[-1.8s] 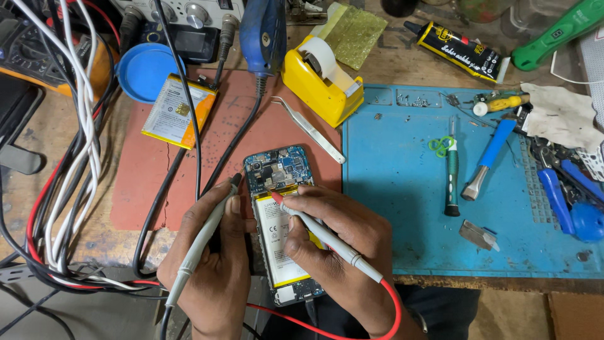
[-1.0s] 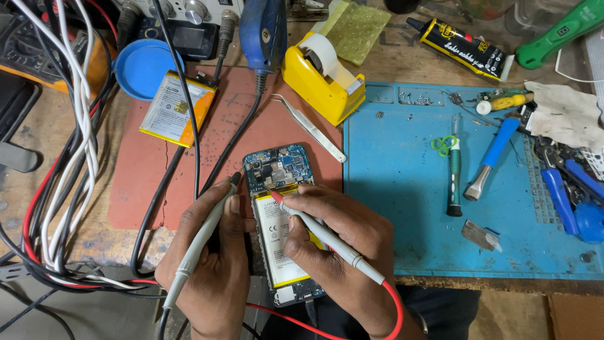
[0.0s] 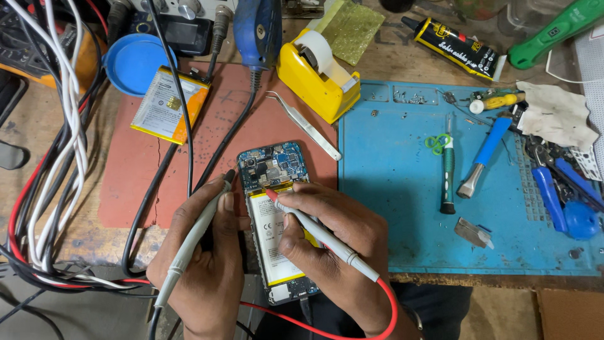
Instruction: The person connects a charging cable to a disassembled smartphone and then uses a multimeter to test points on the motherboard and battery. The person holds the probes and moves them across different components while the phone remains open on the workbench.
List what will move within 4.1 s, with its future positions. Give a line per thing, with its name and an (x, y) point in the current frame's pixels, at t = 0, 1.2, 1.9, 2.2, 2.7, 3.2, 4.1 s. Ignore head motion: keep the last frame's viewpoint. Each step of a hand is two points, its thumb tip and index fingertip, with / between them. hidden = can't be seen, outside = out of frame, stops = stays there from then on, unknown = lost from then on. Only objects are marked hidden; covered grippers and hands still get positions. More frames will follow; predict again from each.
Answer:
grey multimeter probe with red tip and lead: (323, 235) (325, 237) (328, 228) (312, 203) (307, 204) (310, 206) (305, 209)
right hand: (280, 232)/(285, 194) (280, 237)/(288, 195) (291, 211)/(292, 181) (272, 193)/(277, 166) (270, 199)/(275, 168) stops

